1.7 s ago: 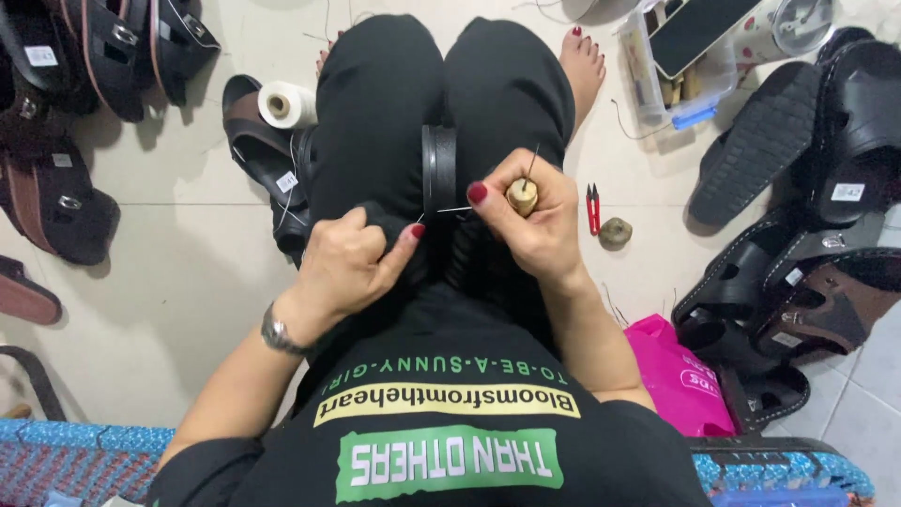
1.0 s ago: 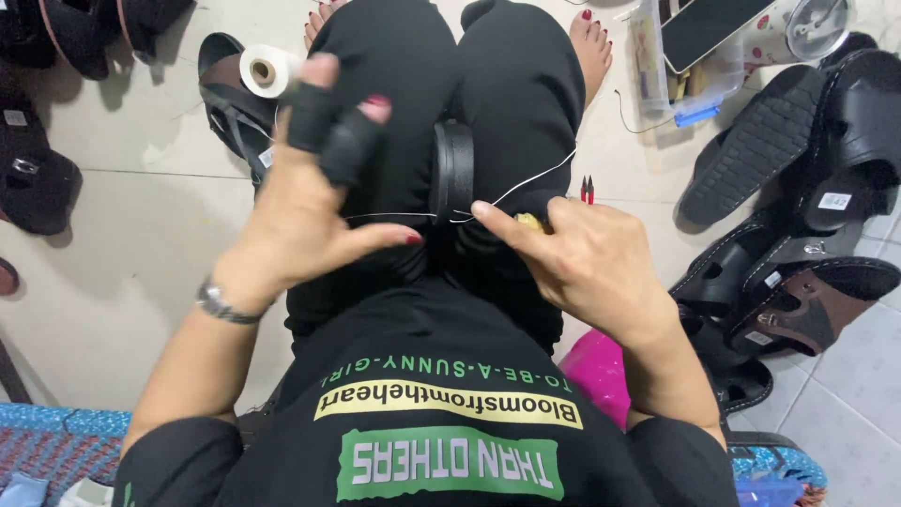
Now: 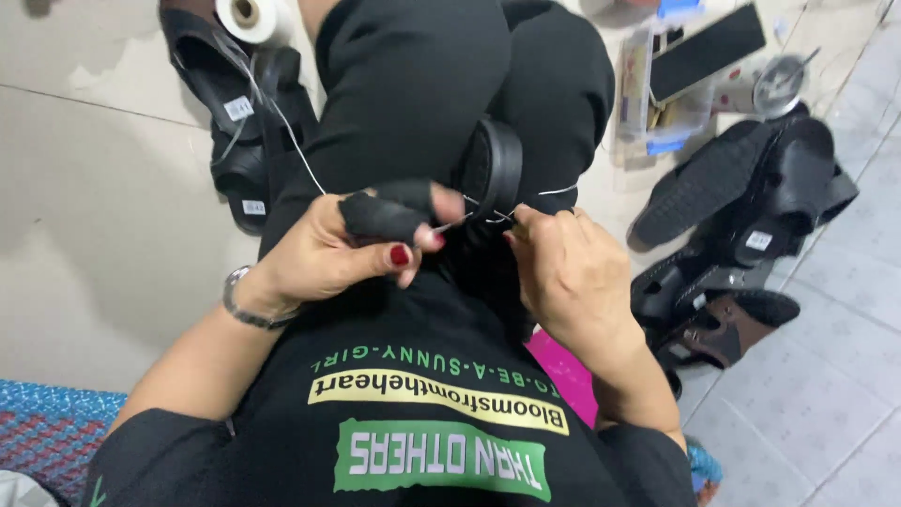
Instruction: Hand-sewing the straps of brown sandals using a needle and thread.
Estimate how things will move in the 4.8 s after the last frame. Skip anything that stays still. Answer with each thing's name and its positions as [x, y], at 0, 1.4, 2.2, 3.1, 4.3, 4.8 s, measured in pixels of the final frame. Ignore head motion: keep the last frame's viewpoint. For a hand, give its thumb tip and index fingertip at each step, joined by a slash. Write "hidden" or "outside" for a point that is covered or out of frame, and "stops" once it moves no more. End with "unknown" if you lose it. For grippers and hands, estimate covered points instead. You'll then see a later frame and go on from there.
wooden-handled sewing awl: [507, 217] [562, 314] [544, 270] [548, 252] [492, 225] [471, 213]
white sewing thread: [458, 223] [491, 253] [486, 239] [445, 227] [463, 234] [441, 220]
left hand: [419, 258]/[441, 201] [469, 215]/[485, 193] [453, 277]/[420, 259] [395, 211]/[369, 158] [455, 249]/[454, 218] [418, 210]/[415, 177]
right hand: [518, 233]/[517, 211] [533, 323]/[524, 317] [509, 267]/[516, 225] [537, 266]/[510, 230] [504, 235]/[502, 220] [501, 227]/[489, 211]

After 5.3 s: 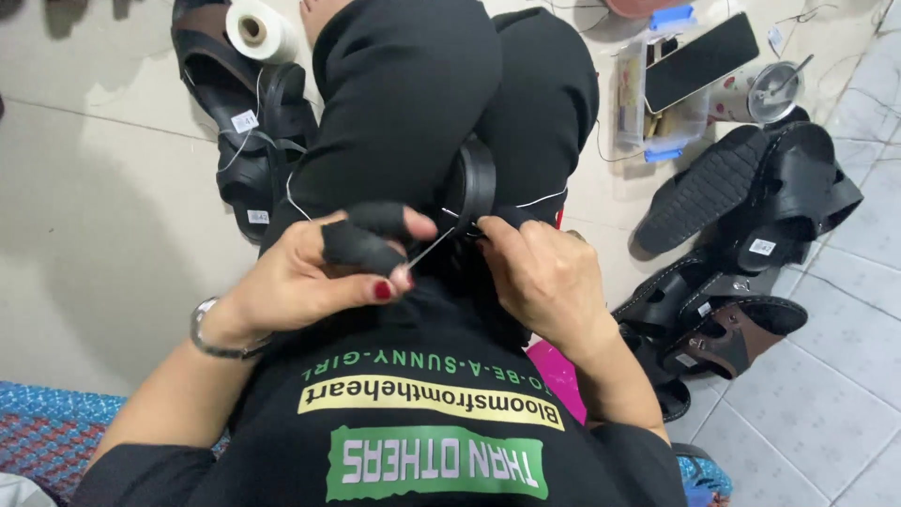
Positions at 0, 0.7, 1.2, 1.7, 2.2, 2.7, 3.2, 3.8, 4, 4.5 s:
brown and black sandal with partly stitched sole: [474, 180] [462, 202] [464, 182] [465, 197] [465, 197] [465, 197] [463, 196] [470, 193] stops
wooden-handled sewing awl: [469, 223] [565, 306] [550, 300] [826, 308] [570, 272] [616, 190] [522, 245] [481, 235] [480, 239] [456, 225]
white sewing thread: [436, 242] [480, 250] [472, 256] [453, 249] [472, 256] [468, 239] [465, 245] [429, 251] [438, 240] [434, 230]
left hand: [396, 287]/[409, 273] [447, 252]/[459, 179] [440, 220]/[461, 210] [208, 172]/[129, 147] [427, 299]/[447, 283] [281, 234]/[260, 267] [444, 259]/[451, 181] [394, 285]/[409, 263] [426, 259]/[434, 235] [416, 233]/[418, 212]
right hand: [494, 239]/[489, 219] [560, 315]/[545, 274] [516, 307]/[527, 304] [818, 273]/[803, 286] [533, 289]/[521, 290] [573, 196]/[582, 160] [514, 255]/[481, 227] [488, 253]/[490, 231] [492, 248]/[491, 230] [486, 237]/[474, 223]

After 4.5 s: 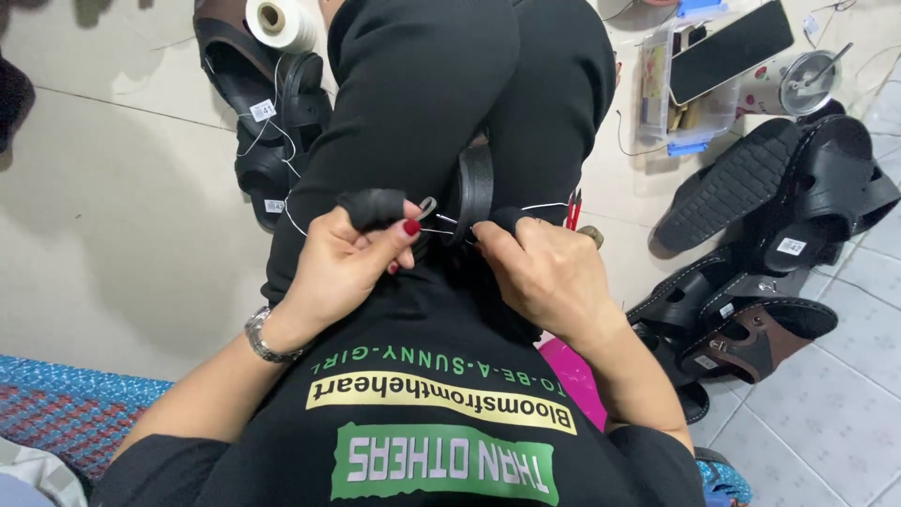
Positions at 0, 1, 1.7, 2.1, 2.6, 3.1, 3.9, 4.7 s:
brown and black sandal with partly stitched sole: [473, 190] [469, 183] [470, 184] [470, 184] [470, 184] [481, 129] [473, 175] [484, 168]
wooden-handled sewing awl: [458, 224] [522, 283] [735, 268] [550, 274] [589, 186] [500, 239] [528, 247] [486, 236]
white sewing thread: [434, 230] [470, 254] [462, 220] [471, 236] [480, 229] [472, 234] [469, 244] [447, 257]
left hand: [415, 231]/[419, 210] [474, 250]/[461, 198] [280, 155]/[258, 153] [417, 277]/[391, 272] [412, 292]/[362, 303] [455, 253]/[429, 259] [452, 250]/[458, 168] [431, 286]/[431, 301]
right hand: [489, 238]/[477, 223] [492, 291]/[500, 293] [693, 209]/[696, 199] [508, 276]/[508, 259] [555, 165]/[550, 178] [451, 215]/[488, 225] [519, 251]/[488, 225] [496, 256]/[504, 233]

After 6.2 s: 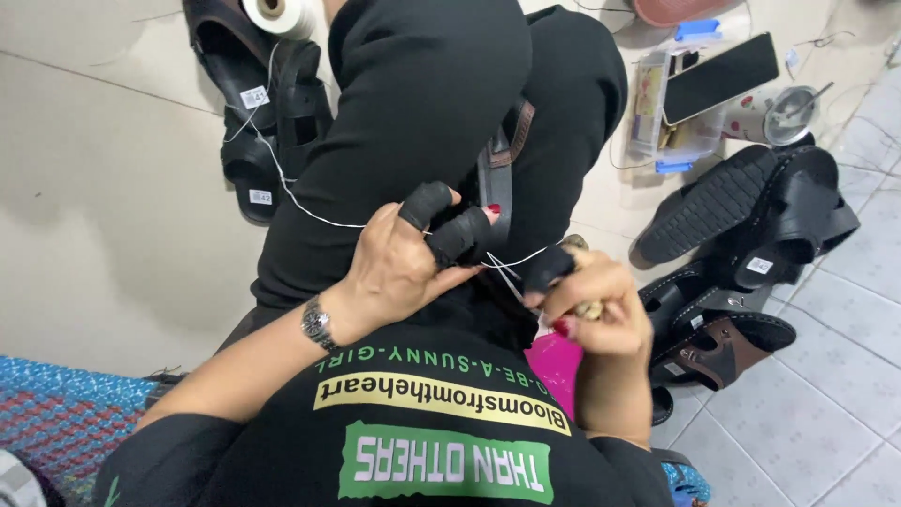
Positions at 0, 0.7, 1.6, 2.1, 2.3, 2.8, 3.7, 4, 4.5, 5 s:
brown and black sandal with partly stitched sole: [498, 169] [499, 176] [522, 172] [535, 156] [535, 156] [532, 153] [521, 150] [516, 145] [513, 137] [509, 146]
wooden-handled sewing awl: [588, 308] [667, 287] [535, 224] [619, 283] [601, 278] [552, 263] [502, 253] [520, 272] [549, 303] [513, 294]
white sewing thread: [498, 266] [501, 244] [509, 232] [486, 265] [477, 265] [498, 251] [473, 258] [461, 244] [487, 254] [486, 263]
left hand: [480, 264]/[474, 218] [338, 204]/[333, 166] [464, 275]/[449, 251] [343, 273]/[349, 256] [223, 161]/[165, 119] [461, 262]/[488, 168] [432, 282]/[451, 259] [463, 267]/[446, 242] [443, 292]/[419, 195] [458, 269]/[469, 215]
right hand: [556, 332]/[541, 326] [638, 269]/[645, 221] [489, 215]/[539, 199] [570, 278]/[580, 269] [596, 270]/[601, 231] [539, 273]/[517, 237] [515, 265]/[513, 245] [508, 262]/[491, 242] [503, 302]/[520, 267] [522, 291]/[502, 255]

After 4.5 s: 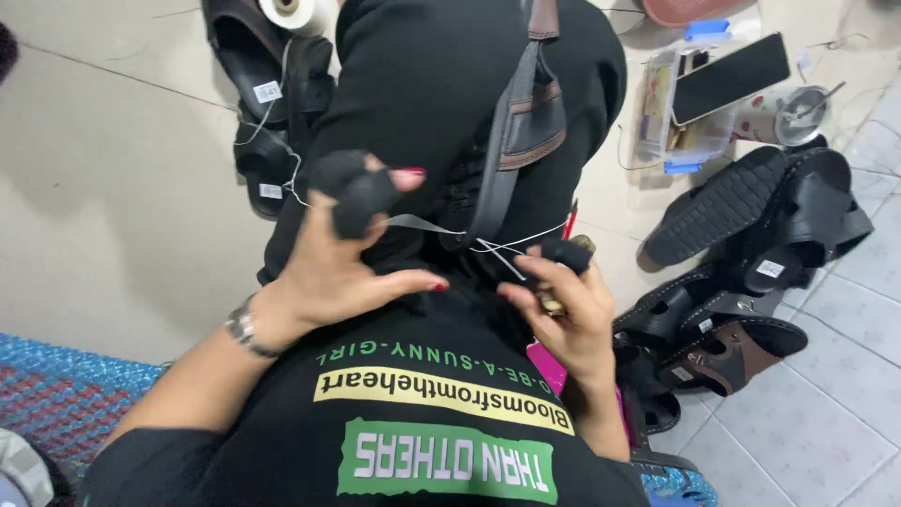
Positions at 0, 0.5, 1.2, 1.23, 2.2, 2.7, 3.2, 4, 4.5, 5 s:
brown and black sandal with partly stitched sole: [515, 127] [511, 137] [532, 146] [532, 146] [532, 146] [520, 153] [520, 151] [524, 145] [510, 142] [527, 143]
wooden-handled sewing awl: [550, 301] [514, 292] [564, 283] [576, 281] [557, 265] [538, 264] [541, 258] [498, 243] [460, 227] [571, 288]
white sewing thread: [487, 246] [486, 255] [490, 251] [494, 251] [470, 257] [470, 257] [470, 257] [447, 261] [450, 236] [499, 257]
left hand: [441, 286]/[418, 183] [458, 262]/[469, 206] [433, 290]/[445, 276] [433, 291]/[455, 282] [438, 273]/[456, 158] [450, 263]/[471, 171] [463, 261]/[478, 166] [432, 267]/[423, 246] [465, 260]/[430, 243] [493, 262]/[447, 253]
right hand: [504, 299]/[522, 263] [523, 290]/[503, 252] [528, 276]/[520, 275] [538, 279]/[528, 277] [539, 276]/[518, 242] [587, 280]/[577, 252] [528, 272]/[502, 234] [505, 256]/[511, 234] [506, 265]/[484, 235] [514, 296]/[524, 280]

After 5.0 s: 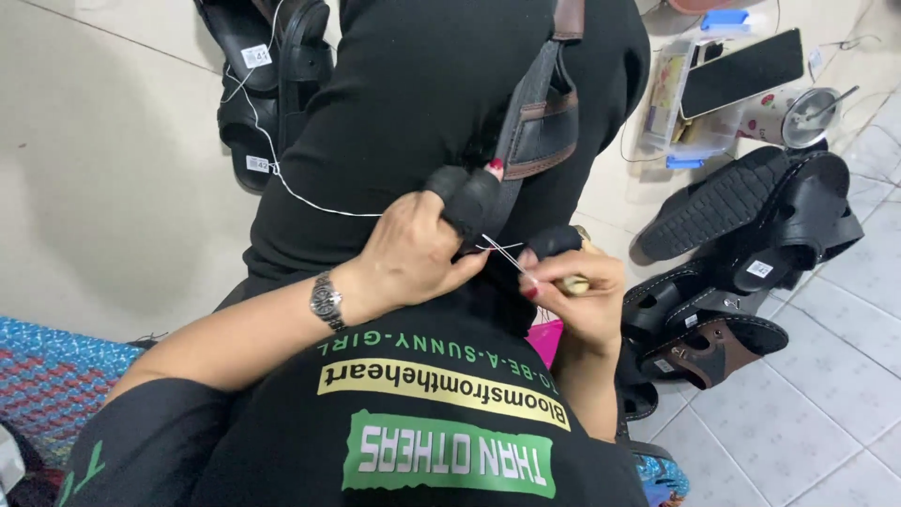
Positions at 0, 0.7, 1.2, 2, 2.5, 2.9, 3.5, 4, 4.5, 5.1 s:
brown and black sandal with partly stitched sole: [535, 127] [533, 128] [541, 145] [541, 145] [541, 145] [541, 145] [539, 152] [530, 146] [520, 141] [508, 154]
wooden-handled sewing awl: [572, 284] [575, 288] [727, 318] [571, 249] [575, 250] [554, 256] [528, 240] [502, 231] [550, 278] [542, 286]
white sewing thread: [497, 248] [488, 248] [493, 250] [492, 235] [541, 246] [613, 219] [613, 219] [535, 218] [520, 221] [555, 245]
left hand: [491, 253]/[442, 241] [463, 248]/[473, 193] [346, 191]/[335, 182] [424, 277]/[358, 277] [383, 285]/[346, 298] [446, 257]/[447, 133] [479, 253]/[495, 161] [443, 254]/[457, 236] [462, 240]/[447, 192] [464, 256]/[462, 191]
right hand: [512, 289]/[523, 274] [525, 304]/[517, 295] [700, 260]/[691, 256] [558, 255]/[543, 260] [535, 236]/[542, 236] [544, 271]/[524, 231] [534, 267]/[512, 216] [512, 246]/[515, 235] [572, 316]/[553, 262] [534, 292]/[539, 285]

